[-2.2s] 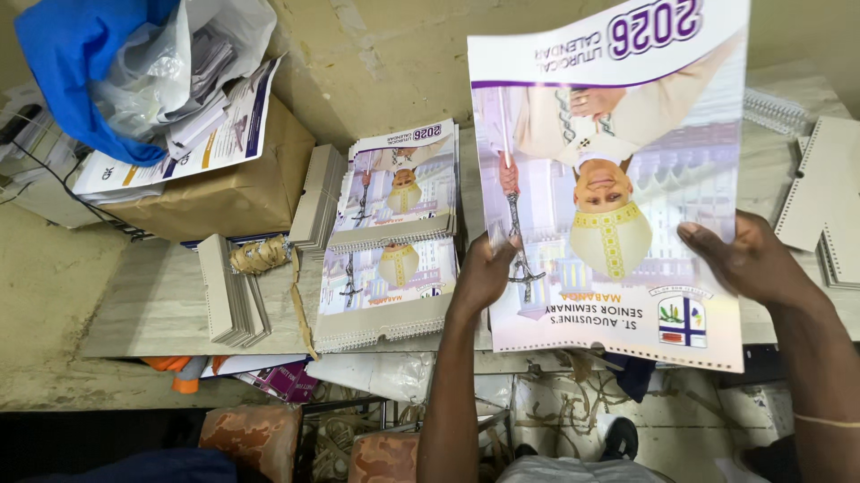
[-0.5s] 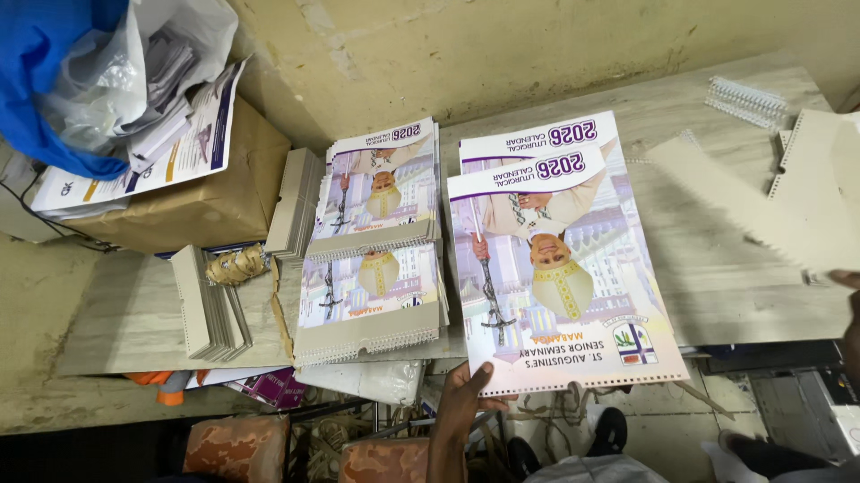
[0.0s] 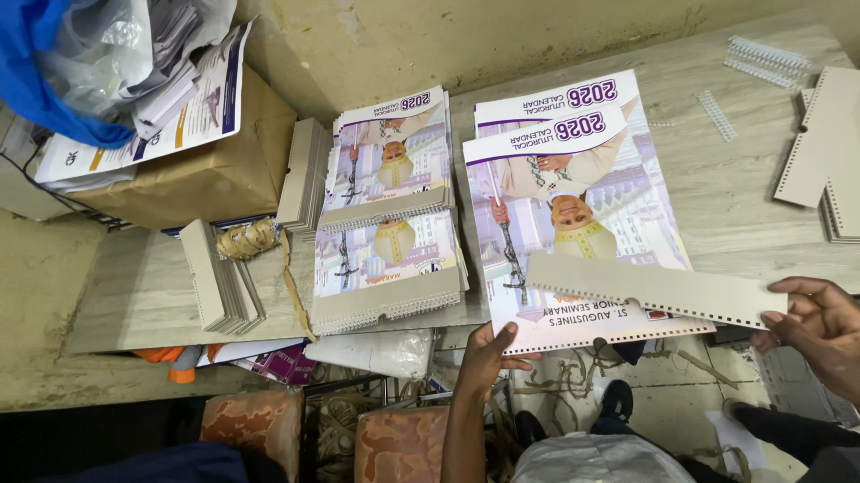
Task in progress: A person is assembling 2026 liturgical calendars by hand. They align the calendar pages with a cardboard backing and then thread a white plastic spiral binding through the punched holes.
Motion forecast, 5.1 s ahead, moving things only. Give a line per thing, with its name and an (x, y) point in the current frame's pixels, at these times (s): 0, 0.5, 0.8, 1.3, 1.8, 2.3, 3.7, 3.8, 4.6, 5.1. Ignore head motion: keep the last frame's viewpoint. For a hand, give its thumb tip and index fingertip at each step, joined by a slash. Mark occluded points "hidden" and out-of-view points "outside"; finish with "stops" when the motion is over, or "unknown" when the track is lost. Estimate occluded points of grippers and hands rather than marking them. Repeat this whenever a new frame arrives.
2026 liturgical calendar page set: (580, 231) (577, 225) (581, 223) (577, 229) (577, 228) (578, 226) (581, 223) (580, 218) stops
punched grey cardboard strip: (656, 290) (606, 323) (606, 319) (602, 321) (601, 324) (597, 322) (603, 321) (603, 317) (612, 305) (606, 313)
white spiral binding piece: hidden hidden hidden hidden hidden hidden (714, 159) (716, 149) (742, 142) (652, 205)
left hand: (518, 332)/(524, 332) (497, 346)/(505, 345) (502, 349)/(503, 339) (501, 346)/(504, 349) (502, 350)/(502, 352) (502, 350)/(506, 348) (505, 341)/(507, 341) (505, 340)/(508, 343) (535, 300)/(524, 288) (657, 223)/(649, 211)
right hand: (771, 328)/(769, 296) (725, 335)/(715, 304) (721, 327)/(710, 298) (644, 110)/(652, 115) (726, 102)/(708, 104) (689, 175)/(700, 161) (709, 162)/(716, 150) (718, 154)/(711, 152) (770, 135)/(736, 146) (702, 219)/(682, 201)

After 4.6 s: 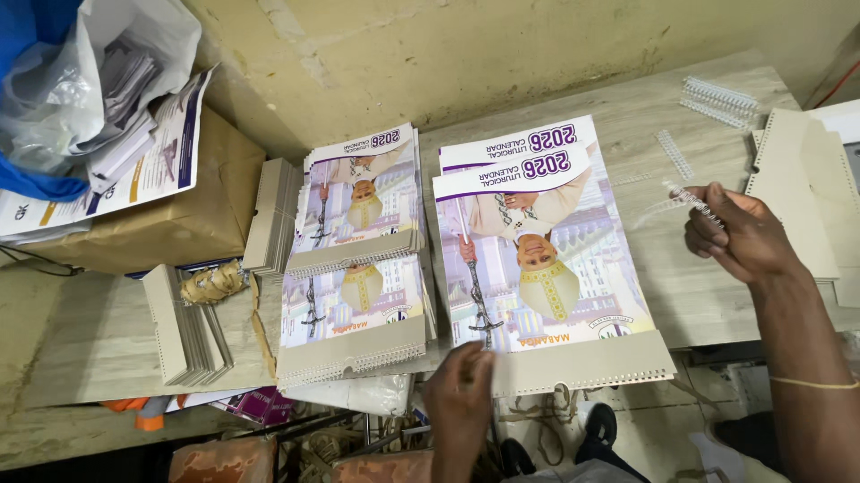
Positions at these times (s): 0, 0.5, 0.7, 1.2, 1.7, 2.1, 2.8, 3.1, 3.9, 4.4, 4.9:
punched grey cardboard strip: (574, 365) (566, 376) (566, 376) (566, 376) (566, 376) (566, 367) (572, 362) (574, 361) (578, 360) (577, 349) (577, 345)
white spiral binding piece: (688, 201) (589, 290) (577, 294) (573, 351) (587, 392) (510, 409) (513, 401) (515, 394) (514, 389) (515, 380) (515, 373)
left hand: (494, 366)/(484, 351) (594, 310)/(588, 293) (581, 315)/(577, 299) (576, 336)/(575, 330) (481, 403)/(484, 398) (465, 396)/(476, 406) (473, 405)/(481, 397) (477, 399)/(482, 395) (483, 394)/(488, 397) (467, 388)/(484, 397) (487, 384)/(492, 386)
right hand: (713, 196)/(683, 204) (642, 298)/(624, 275) (669, 256)/(650, 253) (679, 175)/(680, 182) (564, 428)/(569, 444) (486, 423)/(489, 456) (484, 415)/(524, 433) (502, 405)/(500, 414) (500, 399)/(502, 406) (503, 391)/(511, 409) (514, 384)/(518, 396)

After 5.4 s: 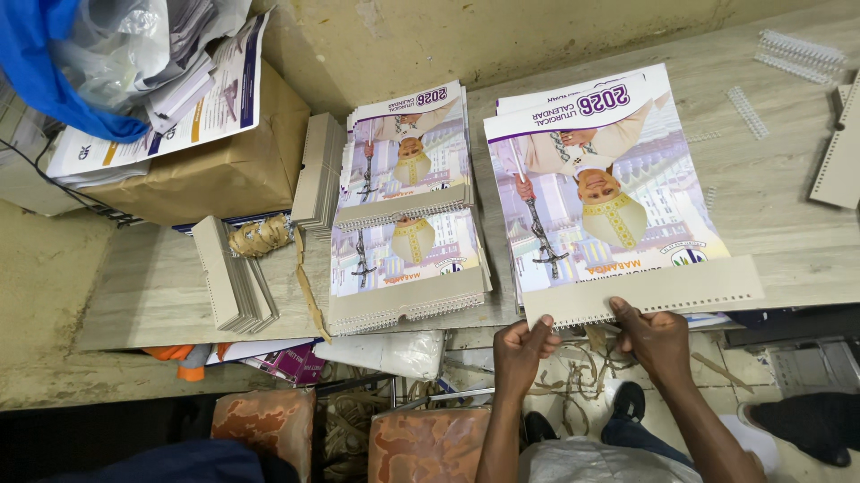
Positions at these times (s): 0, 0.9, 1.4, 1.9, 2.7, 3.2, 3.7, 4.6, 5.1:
punched grey cardboard strip: (642, 294) (626, 302) (624, 300) (624, 300) (625, 297) (626, 299) (625, 301) (633, 304) (620, 307)
white spiral binding piece: hidden hidden hidden hidden (751, 206) (779, 204) (679, 322) (698, 317) (682, 323)
left hand: (549, 326)/(556, 339) (558, 334)/(569, 337) (557, 334)/(566, 338) (556, 335)/(564, 338) (559, 331)/(567, 342) (560, 333)/(577, 355) (628, 320)/(633, 328) (660, 334)/(651, 336) (651, 331)/(648, 334)
right hand: (613, 308)/(621, 353) (709, 221)/(731, 236) (738, 207)/(754, 206) (711, 188)/(716, 198) (747, 186)/(741, 210) (785, 175)/(756, 191) (690, 331)/(677, 328) (673, 338)/(673, 358) (718, 325)/(705, 331)

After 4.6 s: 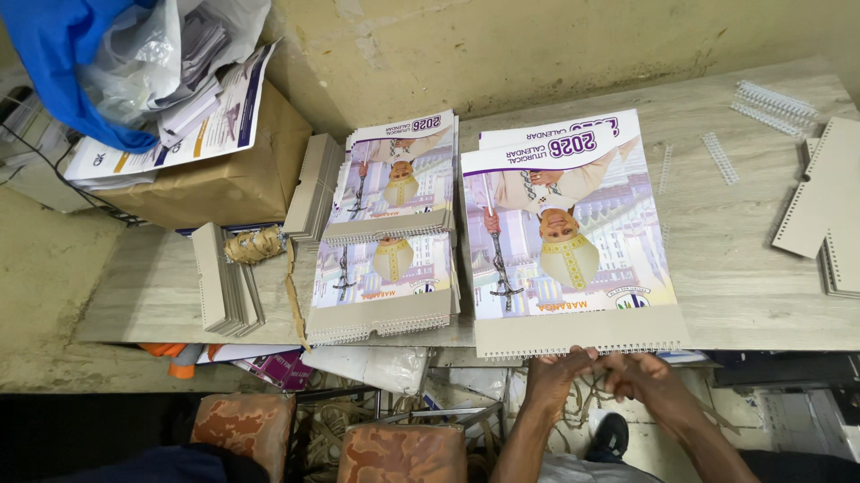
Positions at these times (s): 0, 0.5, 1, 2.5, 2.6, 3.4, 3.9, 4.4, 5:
2026 liturgical calendar page set: (567, 239) (562, 239) (565, 243) (387, 177) stops
punched grey cardboard strip: (580, 331) (571, 334) (576, 336) (378, 225) stops
2026 liturgical calendar page set: hidden hidden hidden (559, 220) (560, 220) (553, 215) (556, 216) (553, 212) (544, 210)
left hand: (599, 361)/(593, 363) (592, 358)/(592, 361) (552, 357)/(554, 365) (539, 336)/(527, 316) (537, 332)/(529, 315) (522, 320)/(527, 313) (523, 329)/(527, 308) (517, 307)/(519, 315) (497, 310)/(519, 309)
right hand: (613, 367)/(612, 385) (662, 358)/(651, 362) (643, 347)/(638, 383) (508, 402)/(498, 402) (527, 402)/(517, 400) (546, 330)/(546, 327) (542, 329)/(562, 314) (539, 326)/(542, 339) (535, 322)/(552, 348)

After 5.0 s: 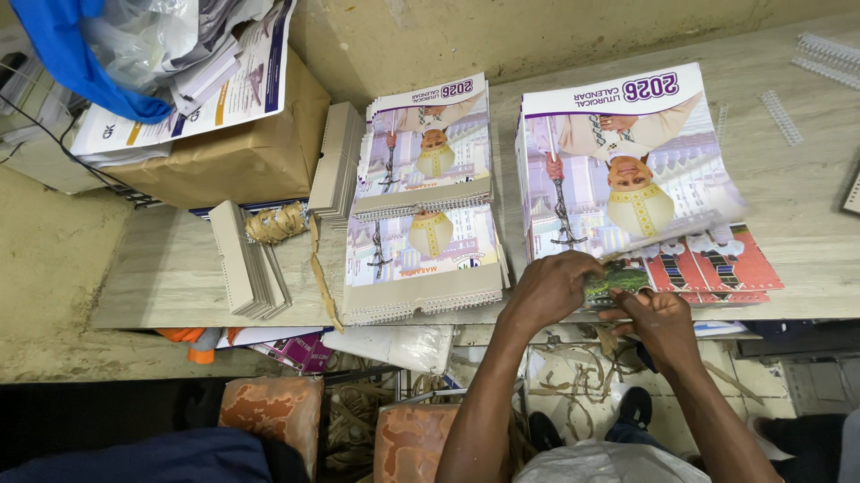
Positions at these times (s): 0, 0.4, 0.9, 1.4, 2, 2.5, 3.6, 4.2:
2026 liturgical calendar page set: (632, 174) (635, 176) (638, 177) (635, 185) (679, 159) (739, 112) (648, 223) (638, 232)
punched grey cardboard strip: (853, 195) (853, 195) (853, 195) (853, 195) (853, 195) (853, 195) (853, 195) outside
left hand: (577, 286)/(603, 284) (597, 304)/(606, 302) (595, 296)/(604, 296) (598, 303)/(589, 289) (550, 205)/(504, 189) (626, 178)/(574, 158) (580, 344)/(571, 359) (573, 343)/(572, 351)
right hand: (616, 299)/(638, 327) (613, 308)/(618, 320) (618, 308)/(628, 328) (752, 251)/(699, 246) (765, 165)/(747, 148) (843, 171)/(842, 181) (783, 230)/(761, 220) outside

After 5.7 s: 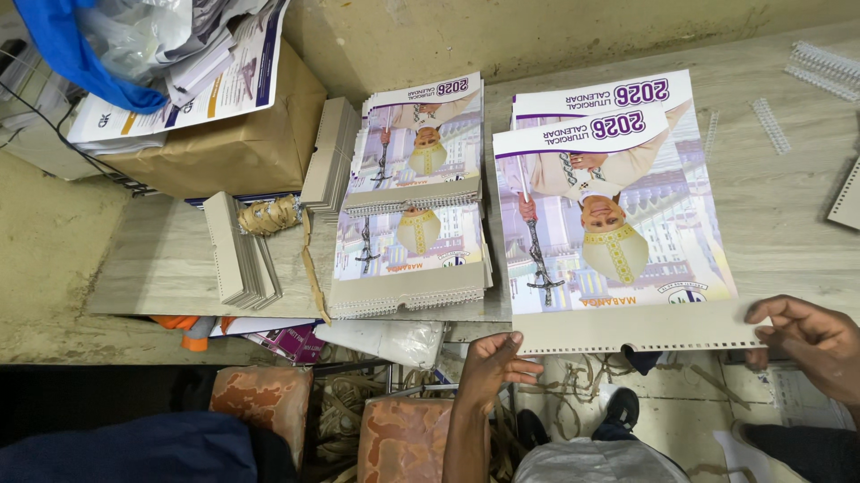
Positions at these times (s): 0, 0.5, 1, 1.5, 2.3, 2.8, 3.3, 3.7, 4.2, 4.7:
2026 liturgical calendar page set: (610, 228) (609, 225) (613, 225) (607, 229) (606, 227) (608, 222) (598, 219) (593, 229) (597, 223) (605, 225)
punched grey cardboard strip: (638, 327) (631, 323) (634, 328) (631, 331) (630, 333) (630, 326) (604, 318) (610, 326) (606, 319) (616, 326)
white spiral binding piece: hidden hidden (660, 211) (556, 353) (574, 349) (570, 343) (541, 343) (538, 350) (530, 343) (538, 343)
white spiral binding piece: (711, 134) (711, 134) (711, 134) (711, 134) (711, 134) (711, 134) (711, 134) (711, 148) (659, 302) (646, 350)
left hand: (522, 343)/(529, 343) (526, 346)/(530, 344) (530, 345)/(530, 354) (529, 344)/(530, 352) (543, 355)/(539, 360) (540, 343)/(532, 339) (566, 342)/(580, 353) (560, 343)/(575, 352) (601, 333)/(607, 341) (622, 345)/(624, 352)
right hand: (767, 337)/(751, 332) (746, 222)/(753, 244) (700, 242)/(694, 238) (558, 370)/(543, 362) (569, 355)/(561, 371) (606, 342)/(600, 361) (693, 320)/(676, 350) (715, 145)/(718, 147) (684, 317)/(671, 309) (654, 372)/(633, 356)

